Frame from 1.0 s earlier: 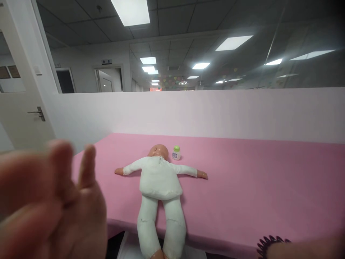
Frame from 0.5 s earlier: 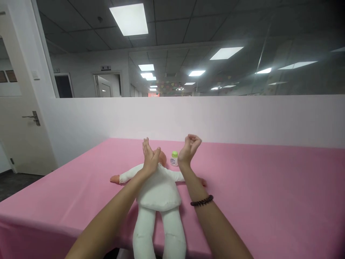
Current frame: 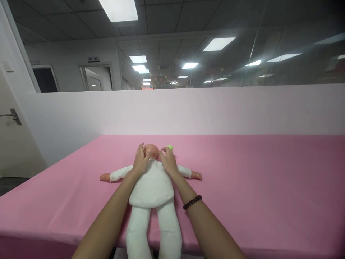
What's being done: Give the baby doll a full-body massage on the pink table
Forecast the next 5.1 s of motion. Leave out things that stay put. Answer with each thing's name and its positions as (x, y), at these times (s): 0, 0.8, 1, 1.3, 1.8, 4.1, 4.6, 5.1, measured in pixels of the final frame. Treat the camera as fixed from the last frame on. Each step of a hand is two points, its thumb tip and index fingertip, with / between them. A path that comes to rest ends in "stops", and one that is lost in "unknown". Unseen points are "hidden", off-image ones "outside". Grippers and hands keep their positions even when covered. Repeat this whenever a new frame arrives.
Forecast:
left hand: (150, 151)/(144, 143) (147, 168)/(150, 167) (147, 168)/(149, 168) (147, 170)/(149, 168) (146, 172)/(149, 173) (145, 188)/(149, 197) (147, 195)/(150, 203) (146, 197)/(147, 203)
right hand: (160, 151)/(161, 150) (156, 168)/(154, 167) (156, 167)/(154, 168) (157, 170)/(155, 169) (156, 173)/(156, 176) (157, 191)/(156, 192) (160, 199)/(157, 199) (158, 201)/(153, 204)

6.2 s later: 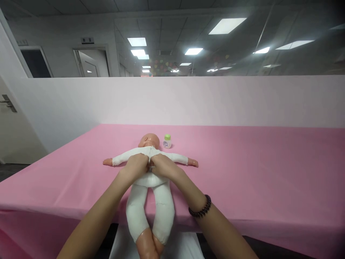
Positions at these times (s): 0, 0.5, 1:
right hand: (154, 166)/(148, 166) (153, 157)/(151, 160) (153, 152)/(149, 152)

